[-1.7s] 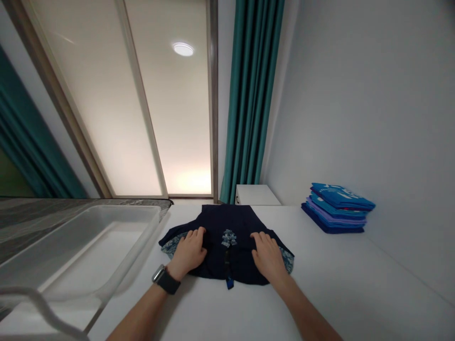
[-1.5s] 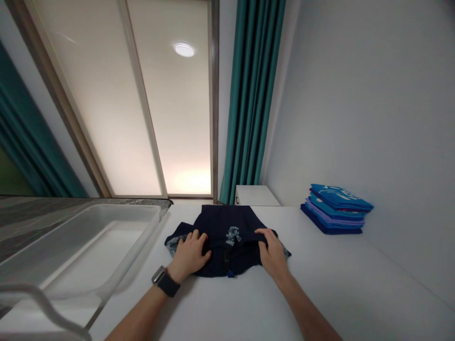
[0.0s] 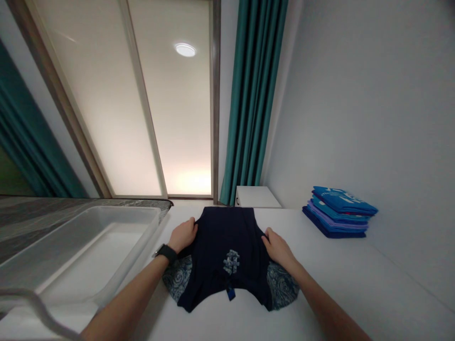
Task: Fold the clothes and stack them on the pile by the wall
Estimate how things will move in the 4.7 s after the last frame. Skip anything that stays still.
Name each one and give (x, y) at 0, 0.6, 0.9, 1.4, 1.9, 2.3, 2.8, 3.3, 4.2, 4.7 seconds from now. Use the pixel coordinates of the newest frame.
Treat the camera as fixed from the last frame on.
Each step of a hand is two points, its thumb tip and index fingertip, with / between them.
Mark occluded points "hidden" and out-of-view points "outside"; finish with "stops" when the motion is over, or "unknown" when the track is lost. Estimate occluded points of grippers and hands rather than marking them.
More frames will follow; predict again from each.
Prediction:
navy T-shirt with patterned sleeves: (229, 251) (230, 229) (227, 226) (227, 213) (231, 210) (227, 236) (222, 250) (231, 253) (226, 253) (227, 253)
left hand: (197, 226)/(196, 227) (186, 228)/(188, 226) (199, 221)/(195, 223) (194, 208)/(200, 199) (195, 205)/(200, 202) (191, 235)/(191, 243) (201, 221)/(202, 210) (209, 225)/(208, 216) (200, 205)/(200, 207) (201, 204)/(198, 203)
right hand: (264, 237)/(263, 239) (275, 233)/(269, 230) (257, 227)/(256, 219) (259, 212)/(250, 210) (263, 201)/(257, 194) (266, 242)/(252, 238) (244, 226)/(242, 215) (250, 233)/(253, 221) (247, 250)/(248, 236) (258, 222)/(254, 217)

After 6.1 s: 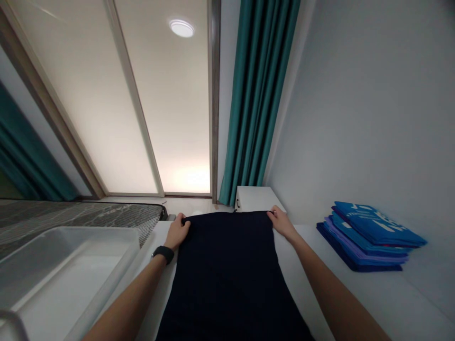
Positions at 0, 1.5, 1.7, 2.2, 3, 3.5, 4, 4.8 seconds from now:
navy T-shirt with patterned sleeves: (229, 279) (226, 292) (226, 294) (230, 299) (229, 289) (227, 289) (227, 289) (229, 273)
left hand: (187, 221)/(186, 221) (204, 231)/(198, 220) (202, 243)/(200, 229) (189, 239)/(189, 241) (186, 247)/(192, 241) (205, 243)/(204, 229) (209, 229)/(204, 219) (220, 241)/(214, 228)
right hand: (266, 213)/(270, 216) (247, 237)/(252, 225) (248, 250)/(252, 234) (273, 245)/(271, 247) (270, 256)/(262, 253) (251, 244)/(252, 232) (243, 232)/(246, 222) (237, 243)/(242, 230)

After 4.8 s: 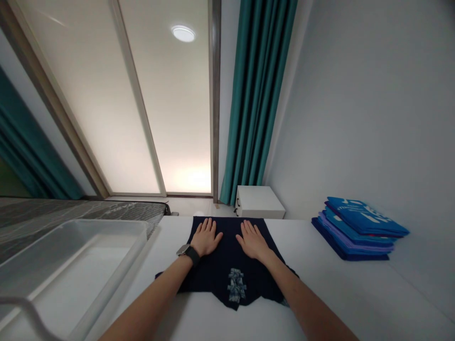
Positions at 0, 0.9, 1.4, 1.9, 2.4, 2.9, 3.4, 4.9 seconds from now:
navy T-shirt with patterned sleeves: (229, 261) (229, 256) (230, 258) (229, 253) (233, 253) (233, 255) (232, 257) (222, 288)
left hand: (221, 232)/(216, 222) (222, 257)/(224, 245) (205, 283)/(213, 275) (203, 258)/(207, 252) (221, 297)/(221, 284) (209, 282)/(212, 278) (207, 275)/(205, 280) (190, 291)/(194, 264)
right hand: (237, 234)/(242, 223) (239, 257)/(234, 247) (248, 296)/(238, 278) (257, 264)/(249, 252) (271, 277)/(261, 251) (275, 261)/(268, 252) (250, 273)/(250, 259) (259, 323)/(256, 288)

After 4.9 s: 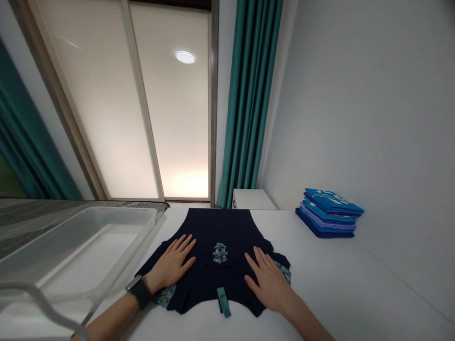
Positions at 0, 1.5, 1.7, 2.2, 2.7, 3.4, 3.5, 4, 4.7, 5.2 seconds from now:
left hand: (193, 258)/(196, 240) (209, 258)/(210, 240) (207, 257)/(209, 241) (228, 259)/(231, 242) (256, 260)/(257, 247) (256, 262)/(258, 248) (256, 262)/(258, 248) (255, 261)/(258, 247) (266, 278)/(264, 253) (270, 287)/(264, 255)
right hand: (247, 277)/(246, 255) (239, 257)/(235, 243) (249, 253)/(244, 242) (265, 244)/(257, 240) (279, 257)/(282, 261) (279, 242)/(276, 246) (273, 241)/(272, 242) (270, 241)/(269, 235) (283, 249)/(277, 239) (277, 246)/(276, 233)

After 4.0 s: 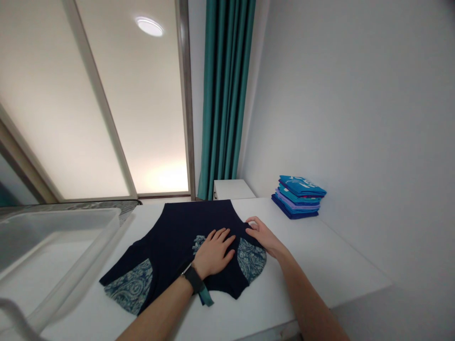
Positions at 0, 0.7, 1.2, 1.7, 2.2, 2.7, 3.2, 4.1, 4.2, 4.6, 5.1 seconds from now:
left hand: (233, 251)/(236, 237) (243, 266)/(242, 242) (247, 274)/(242, 244) (236, 283)/(244, 266) (234, 310)/(247, 286) (227, 280)/(231, 280) (221, 268)/(229, 259) (207, 242)/(212, 238) (209, 240)/(213, 235) (212, 238)/(218, 234) (212, 237)/(216, 236)
right hand: (247, 229)/(246, 223) (259, 235)/(254, 226) (254, 233)/(253, 221) (256, 233)/(253, 224) (228, 226)/(224, 217) (237, 219)/(232, 214) (234, 232)/(234, 220) (221, 254)/(227, 234) (221, 254)/(226, 235) (221, 255)/(226, 235) (219, 262)/(225, 237)

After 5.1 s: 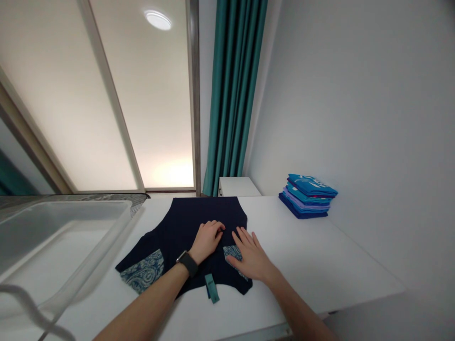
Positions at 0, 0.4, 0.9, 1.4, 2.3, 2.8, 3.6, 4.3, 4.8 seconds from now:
left hand: (220, 232)/(224, 231) (230, 244)/(231, 228) (232, 253)/(232, 237) stops
right hand: (228, 257)/(233, 233) (241, 237)/(237, 223) (235, 240)/(237, 225) (233, 255)/(234, 237) (233, 235)/(236, 221) (239, 228)/(241, 218) (246, 226)/(242, 221) (244, 221)/(244, 219) (234, 236)/(237, 223)

